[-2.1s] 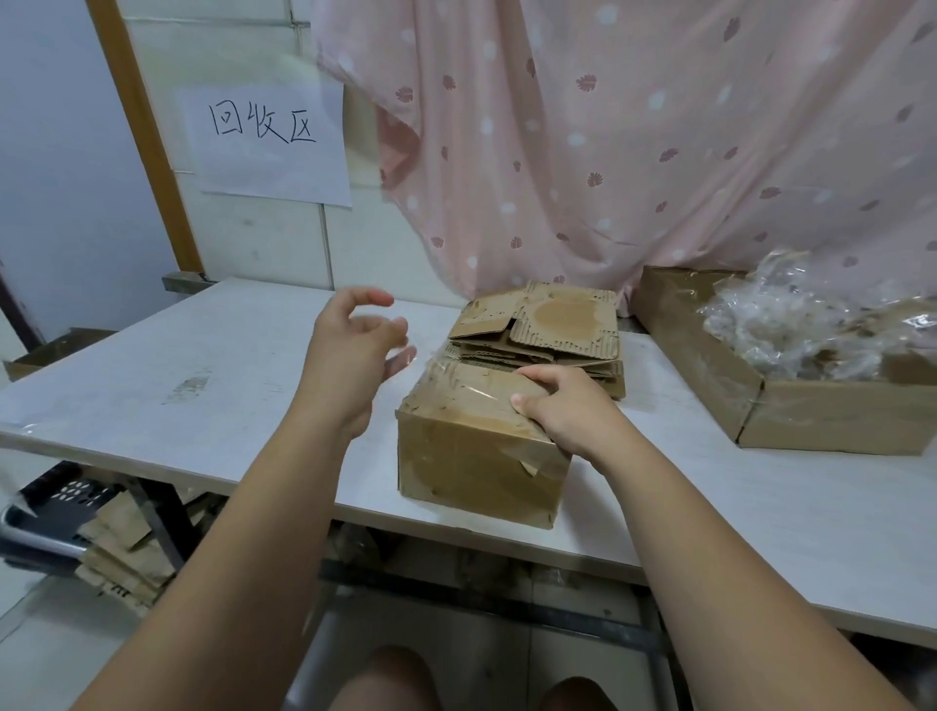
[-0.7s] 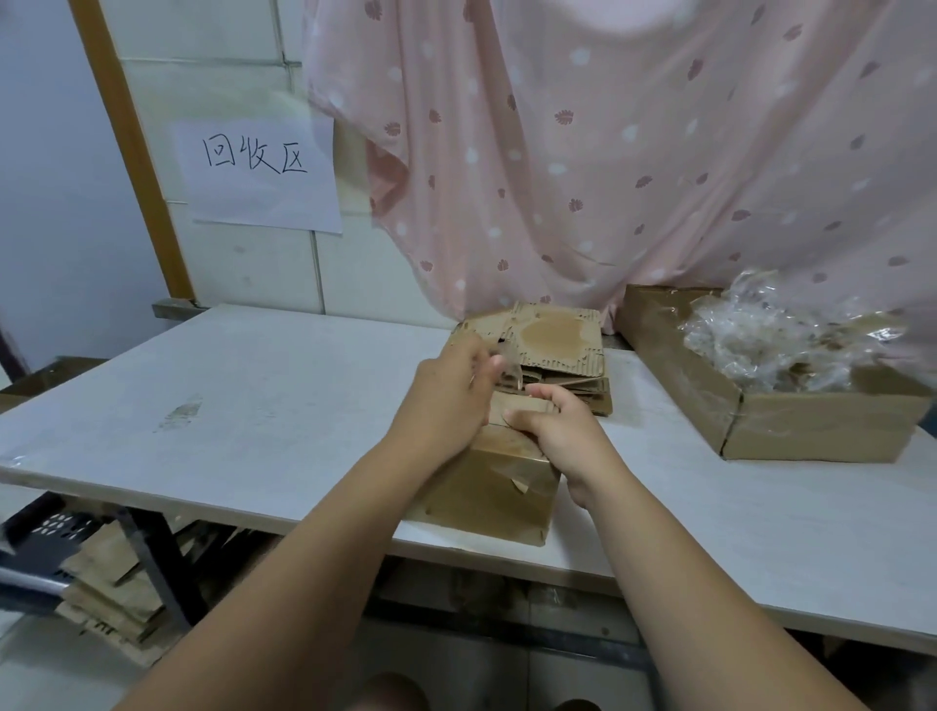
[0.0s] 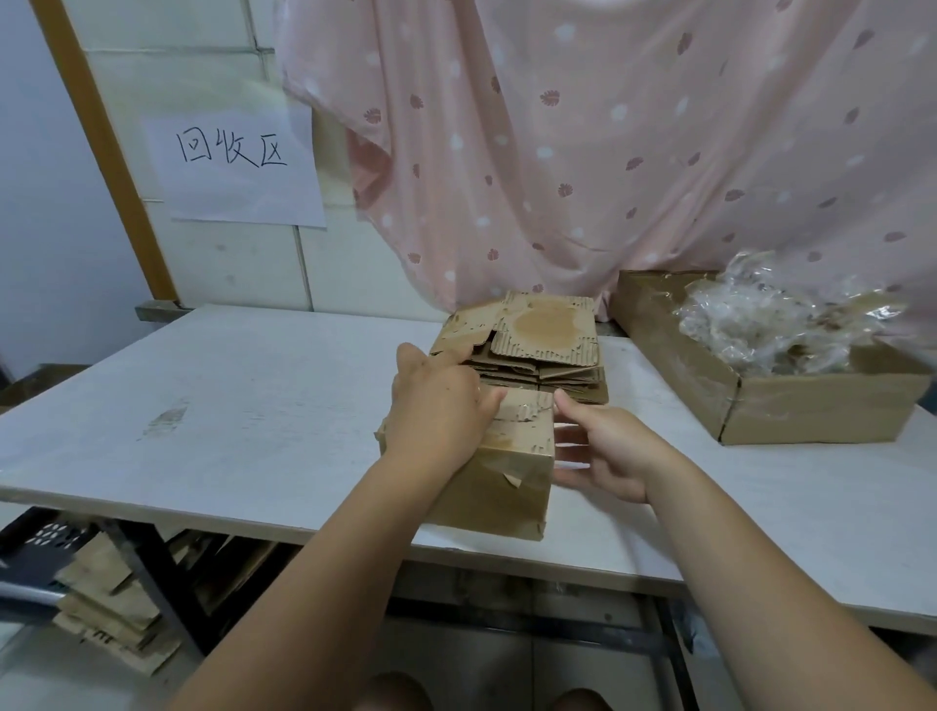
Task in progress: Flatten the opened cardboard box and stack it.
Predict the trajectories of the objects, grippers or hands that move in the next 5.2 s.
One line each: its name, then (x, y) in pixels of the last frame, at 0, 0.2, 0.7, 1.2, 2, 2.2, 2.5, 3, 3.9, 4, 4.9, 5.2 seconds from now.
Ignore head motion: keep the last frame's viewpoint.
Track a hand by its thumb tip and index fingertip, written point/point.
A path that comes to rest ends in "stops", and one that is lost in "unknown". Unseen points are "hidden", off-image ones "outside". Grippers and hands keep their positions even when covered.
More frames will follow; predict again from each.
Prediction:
strip of clear packing tape: (518, 409) (518, 409) (518, 409) (518, 409) (557, 422) (555, 428) (562, 422) (563, 420) (561, 419) (562, 418) (560, 442) (563, 439)
left hand: (500, 378)/(474, 415) (500, 368)/(484, 400) (449, 388)/(486, 354) (468, 401)/(519, 391) (473, 400)/(519, 384) stops
right hand: (550, 395)/(529, 421) (554, 433)/(531, 428) (551, 433)/(544, 414) (539, 417)/(532, 413) (556, 407)/(551, 418) (547, 426)/(540, 451) (551, 432)/(558, 446) (558, 413)/(568, 429) (569, 407)/(558, 432) (576, 400)/(561, 431) (557, 474)/(550, 438) (558, 471)/(550, 428)

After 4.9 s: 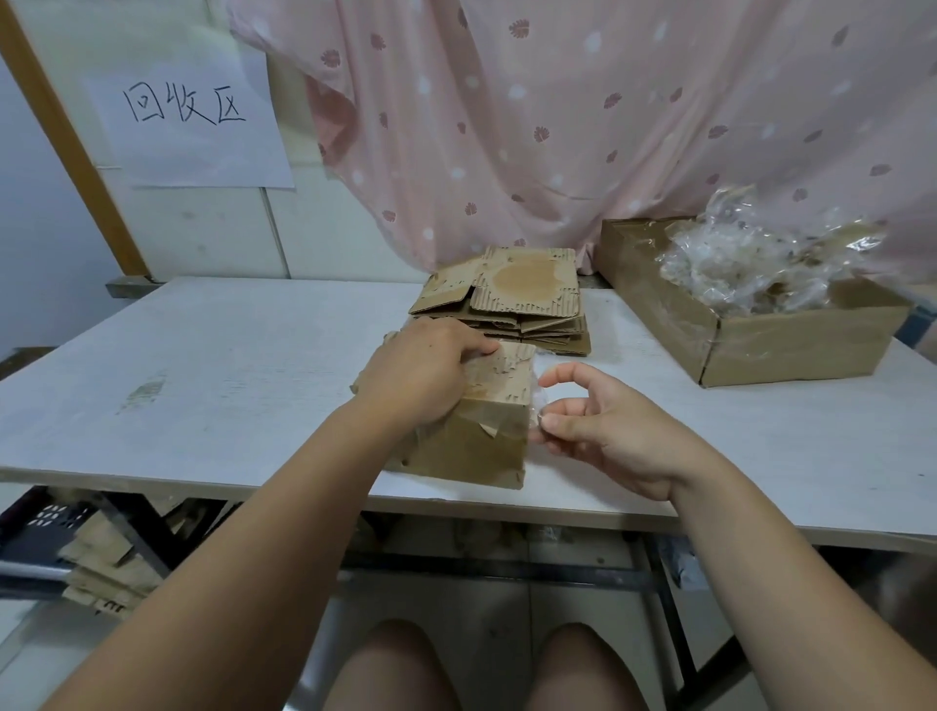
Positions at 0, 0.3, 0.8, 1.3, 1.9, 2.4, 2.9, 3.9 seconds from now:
small brown cardboard box: (468, 418) (469, 418) (467, 415) (446, 399) (452, 408) (453, 410) (460, 419) (456, 420)
strip of clear packing tape: (539, 390) (542, 387) (530, 359) (521, 350) (507, 346) (504, 334) (495, 316) (470, 327)
left hand: (448, 353)/(498, 333) (451, 352)/(500, 333) (477, 347)/(501, 340) (517, 377)/(508, 383) (487, 317)/(488, 348) (485, 299)/(498, 327) (468, 272)/(486, 295) (434, 281)/(456, 302)
right hand: (534, 421)/(527, 386) (534, 418)/(527, 376) (529, 381)/(535, 360) (521, 363)/(528, 358) (500, 350)/(527, 332) (496, 367)/(520, 325) (496, 369)/(486, 342) (485, 370)/(472, 350)

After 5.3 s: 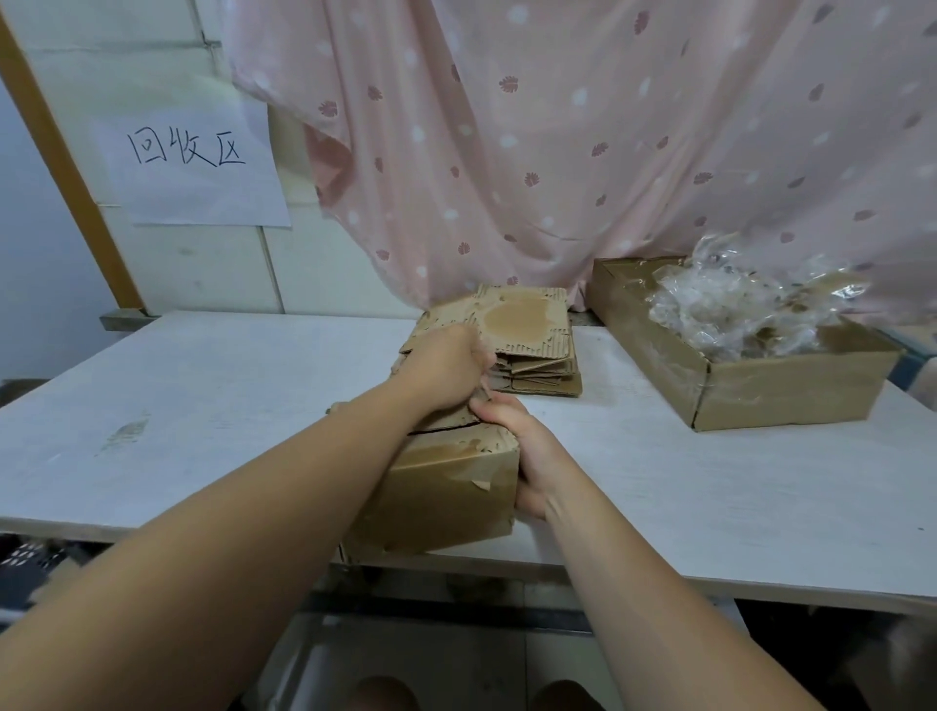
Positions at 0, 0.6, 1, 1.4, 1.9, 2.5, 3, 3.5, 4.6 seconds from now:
small brown cardboard box: (436, 478) (427, 470) (428, 470) (421, 472) (425, 466) (434, 448) (429, 450) (390, 462) (390, 462)
strip of clear packing tape: (485, 378) (423, 407) (378, 428) (327, 452) (316, 474) (272, 420) (367, 353) (448, 365) (477, 343)
left hand: (484, 351)/(481, 370) (411, 337)/(397, 340) (370, 408)/(295, 409) (334, 420)/(326, 421) (324, 432)/(321, 440) (230, 390)/(254, 409) (397, 340)/(368, 289) (455, 341)/(456, 343) (442, 334)/(463, 328)
right hand: (460, 406)/(465, 399) (472, 414)/(459, 391) (474, 410)/(474, 393) (469, 411)/(467, 394) (475, 412)/(467, 392) (497, 417)/(491, 400) (489, 414)/(480, 391) (433, 386)/(442, 308) (494, 335)/(490, 361)

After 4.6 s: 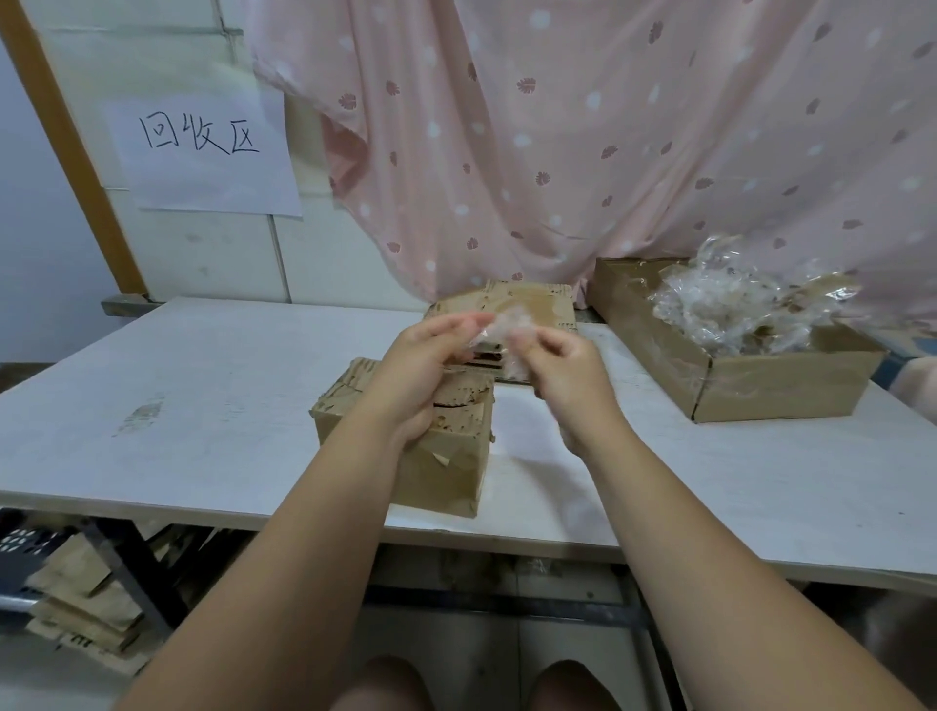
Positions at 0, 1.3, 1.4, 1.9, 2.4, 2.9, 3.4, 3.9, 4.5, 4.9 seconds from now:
small brown cardboard box: (417, 443) (417, 443) (417, 443) (417, 443) (412, 438) (401, 437) (404, 426) (421, 382) (437, 382) (444, 383)
strip of clear packing tape: (501, 331) (701, 314) (694, 305) hidden hidden hidden hidden hidden hidden hidden
left hand: (468, 321)/(489, 317) (535, 367)/(541, 380) (529, 361)/(539, 378) (453, 321)/(459, 303) (369, 383)/(378, 380) (357, 350)/(366, 407) (358, 404)/(369, 374) (355, 401)/(341, 402) (315, 399)/(374, 407) (326, 378)/(382, 379)
right hand: (517, 324)/(510, 350) (703, 334)/(701, 331) (694, 327)/(690, 308) (462, 368)/(451, 334) (486, 393)/(467, 391) (429, 334)/(403, 416) (443, 413)/(459, 403) (514, 377)/(471, 342) (531, 376)/(519, 340) (542, 377)/(522, 354)

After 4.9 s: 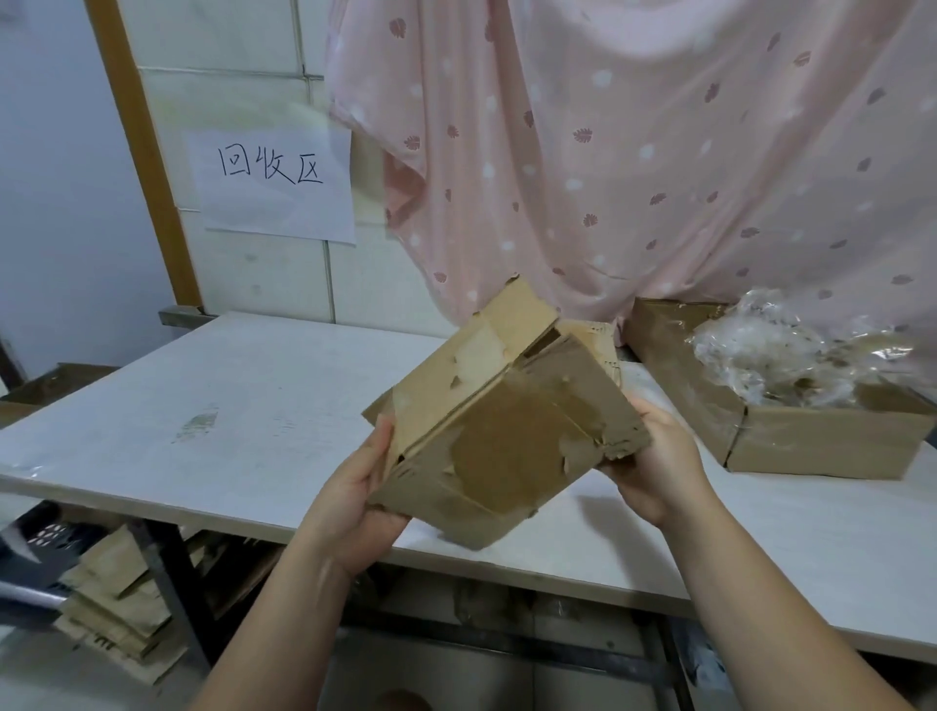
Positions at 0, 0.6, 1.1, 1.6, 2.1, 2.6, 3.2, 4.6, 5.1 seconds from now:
small brown cardboard box: (501, 415) (516, 422) (481, 439) (460, 411) (557, 313) (539, 360) (537, 370) (480, 347) (356, 346)
stack of flattened cardboard: (590, 346) (590, 346) (590, 346) (590, 346) (590, 346) (590, 346) (557, 331) (473, 288) (280, 335)
left hand: (398, 405)/(442, 407) (502, 451)/(507, 443) (422, 428)/(367, 423) (428, 438)/(416, 420) (443, 337)/(447, 342) (473, 367)/(454, 357) (490, 363)/(479, 383) (414, 356)/(397, 333) (270, 347)/(262, 340)
right hand: (594, 415)/(576, 391) (584, 434)/(572, 439) (581, 438)/(563, 421) (507, 458)/(511, 432) (616, 355)/(614, 336) (589, 378)/(607, 358) (586, 377)/(605, 369) (533, 368)/(551, 363) (409, 365)/(414, 378)

